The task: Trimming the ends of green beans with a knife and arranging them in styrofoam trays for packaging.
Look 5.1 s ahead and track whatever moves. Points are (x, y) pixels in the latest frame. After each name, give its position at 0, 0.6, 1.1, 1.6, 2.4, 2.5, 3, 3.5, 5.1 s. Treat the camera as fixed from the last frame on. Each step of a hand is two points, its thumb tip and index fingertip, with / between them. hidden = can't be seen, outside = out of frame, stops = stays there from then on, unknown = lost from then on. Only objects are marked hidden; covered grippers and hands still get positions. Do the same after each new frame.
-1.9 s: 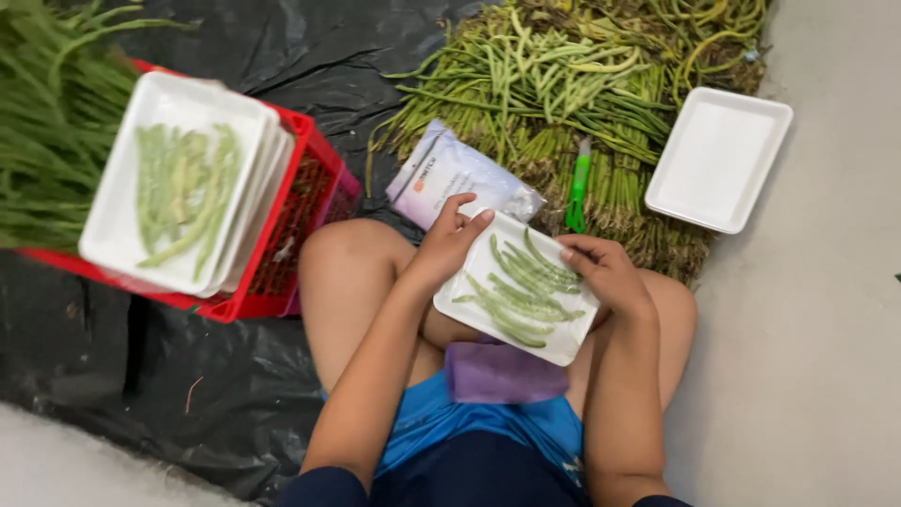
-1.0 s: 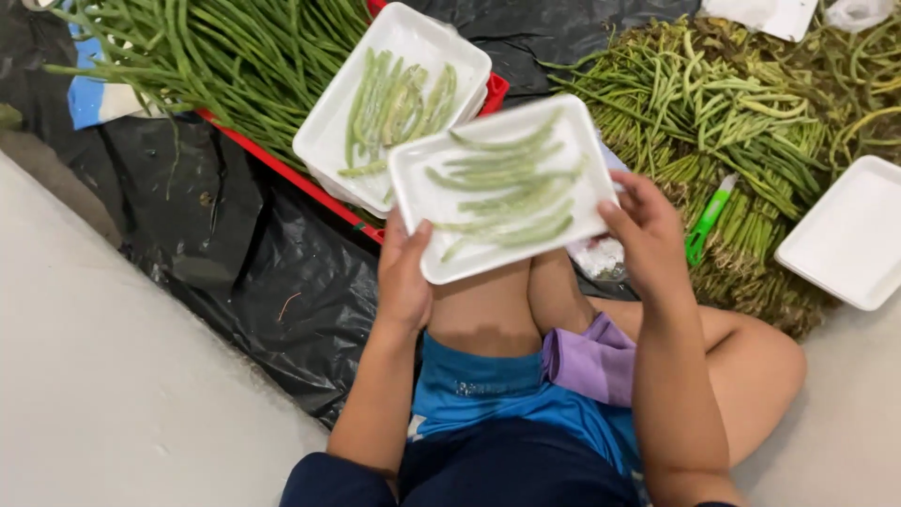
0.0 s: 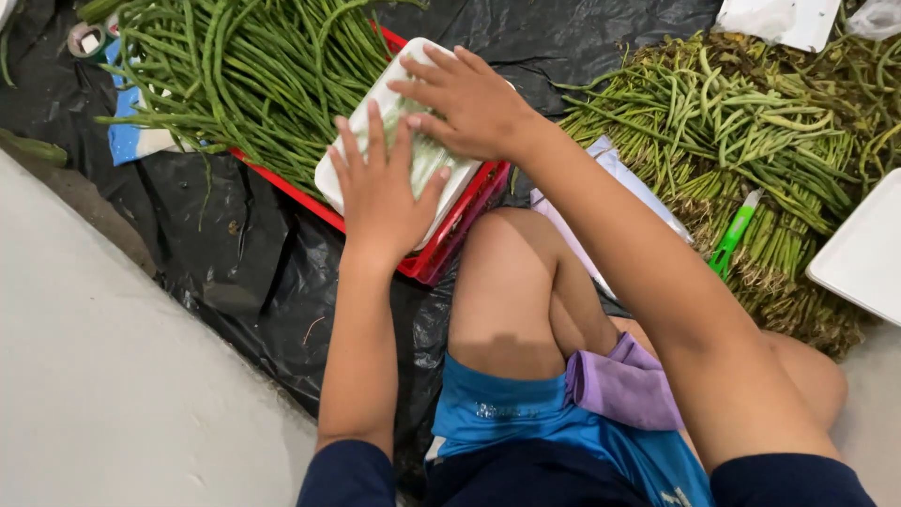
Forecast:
purple cloth: (622, 384) (622, 384) (622, 384) (622, 384) (673, 466) (682, 475) (677, 454) (646, 452) hidden
left hand: (444, 172)/(404, 120) (447, 178)/(409, 128) (444, 182)/(405, 133) (522, 232)/(500, 158) (713, 451)/(731, 390) (726, 472)/(748, 408) (660, 499)/(675, 439) (647, 480)/(661, 440) (640, 491)/(634, 480)
right hand: (410, 121)/(395, 82) (422, 119)/(405, 84) (439, 103)/(427, 55) (639, 278)/(652, 243) (691, 376)/(689, 369) (698, 375)/(700, 365) (710, 376)/(706, 367) (611, 307)/(627, 306) (514, 414)/(554, 386)

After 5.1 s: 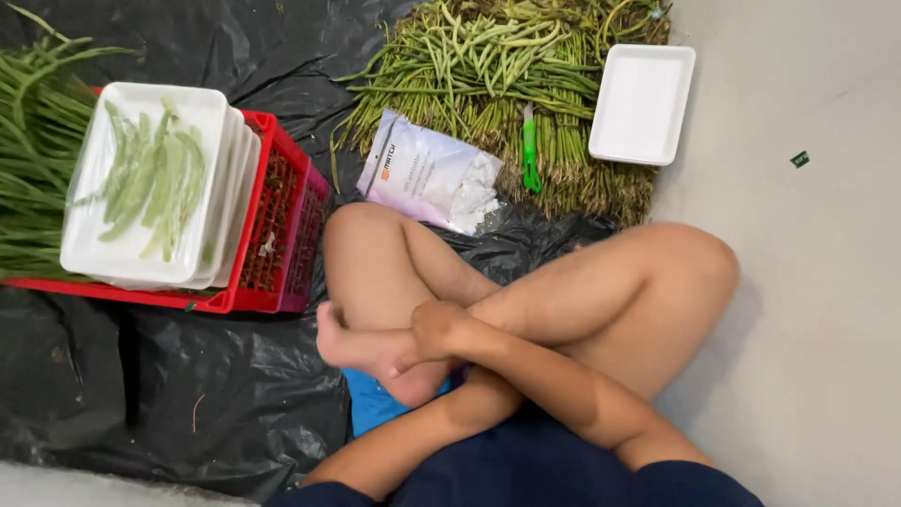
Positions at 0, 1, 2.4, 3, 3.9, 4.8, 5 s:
green utility knife: (529, 148) (529, 148) (529, 148) (528, 154) (525, 163) (522, 177) (530, 160)
left hand: (528, 382)/(523, 377) (457, 192)/(449, 188) (487, 207)/(479, 203) (496, 194)/(487, 190) (485, 140)/(497, 131) (482, 132)/(488, 130) (479, 127)/(486, 125)
right hand: (395, 378)/(430, 339) (512, 185)/(514, 185) (509, 152)/(509, 150) (501, 128)/(509, 131) (512, 181)/(520, 170) (523, 185)/(531, 182) (527, 161)/(531, 159)

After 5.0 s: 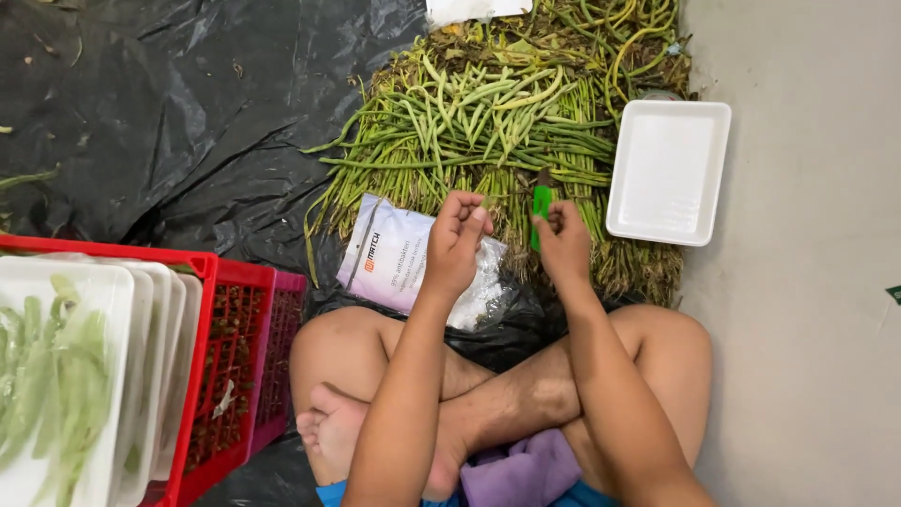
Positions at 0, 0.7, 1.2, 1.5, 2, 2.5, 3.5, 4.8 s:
green utility knife: (541, 211) (523, 232) (522, 232) (525, 233) stops
left hand: (479, 209)/(488, 204) (482, 207)/(491, 202) (485, 209)/(497, 206) stops
right hand: (538, 220)/(543, 216) (526, 232)/(513, 225) (530, 229)/(514, 224) (534, 230)/(516, 225) stops

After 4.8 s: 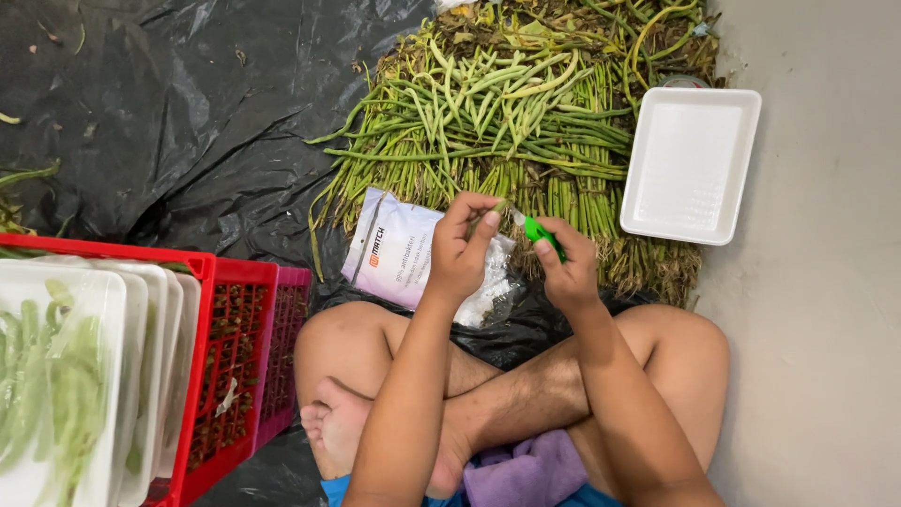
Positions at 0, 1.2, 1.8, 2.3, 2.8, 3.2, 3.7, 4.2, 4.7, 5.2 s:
green utility knife: (539, 234) (565, 205) (560, 228) (556, 226) (560, 225) (558, 228) (562, 227) (570, 224) (597, 207) (630, 200)
single green bean: (489, 211) (503, 224) (523, 229) (516, 220) (517, 222) (505, 223) (487, 222) (471, 213) (469, 213) (403, 212)
left hand: (495, 213)/(506, 207) (500, 222)/(515, 224) (516, 227)/(533, 232) (508, 217)/(522, 224) (513, 220)/(524, 223) (499, 206)/(507, 210) (475, 194)/(490, 196) (453, 190)/(469, 190) (452, 190)/(468, 190) (377, 196)/(392, 186)
right hand: (545, 236)/(524, 229) (576, 212)/(549, 209) (534, 238)/(527, 216) (532, 235)/(529, 218) (531, 231)/(531, 224) (529, 234)/(530, 232) (532, 234)/(531, 234) (543, 228)/(540, 227) (571, 208)/(563, 203) (600, 194)/(623, 193)

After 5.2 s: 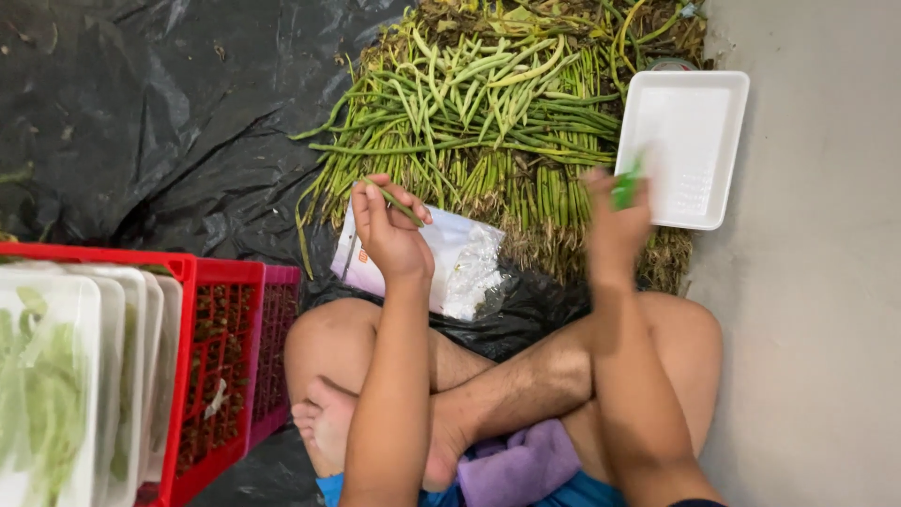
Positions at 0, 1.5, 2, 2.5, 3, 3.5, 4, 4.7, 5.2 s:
green utility knife: (626, 187) (541, 179) (531, 187) (511, 215) (503, 251) (451, 305) (433, 278) (513, 270) (517, 279)
single green bean: (396, 203) (461, 186) (470, 195) (475, 216) (469, 255) (418, 331) (398, 290) (438, 259) (459, 280)
left hand: (369, 186)/(384, 176) (457, 189)/(474, 181) (482, 192)/(488, 181) (495, 210)/(494, 200) (486, 251)/(481, 240) (438, 316)/(429, 309) (404, 297)/(397, 287) (420, 260)/(399, 238) (462, 278)/(466, 256)
right hand: (597, 181)/(620, 180) (542, 203)/(547, 192) (526, 204)/(521, 193) (499, 226)/(495, 215) (491, 265)/(486, 253) (443, 325)/(438, 317) (425, 293)/(418, 282) (479, 289)/(486, 267) (486, 284)/(488, 277)

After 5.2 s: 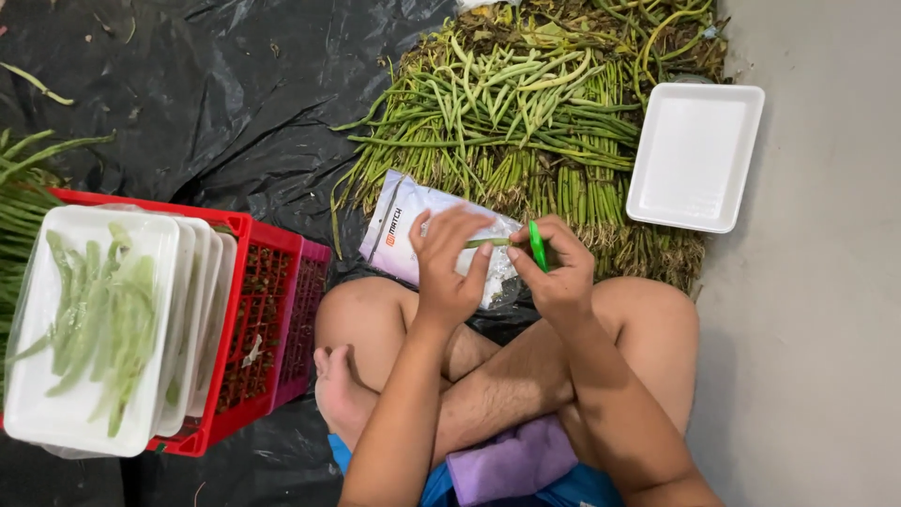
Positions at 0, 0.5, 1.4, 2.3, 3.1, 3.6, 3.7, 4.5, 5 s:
green utility knife: (536, 245) (519, 238) (513, 243) (519, 237) (478, 219) (475, 236) (476, 237) (637, 178) (552, 216)
single green bean: (487, 242) (462, 231) (464, 232) (470, 240) (447, 225) stops
left hand: (491, 238)/(495, 220) (469, 229)/(480, 217) (471, 233)/(482, 221) (477, 235)/(488, 230) (448, 226)/(459, 217) (441, 226)/(452, 214) (439, 225)/(451, 214) (444, 231)/(456, 221) (444, 228)/(461, 215)
right hand: (510, 249)/(511, 243) (518, 248)/(511, 235) (506, 250)/(509, 237) (517, 242)/(511, 234) (480, 241)/(484, 229) (472, 245)/(480, 238) (472, 246)/(482, 240) (613, 156)/(635, 151) (522, 209)/(523, 195)

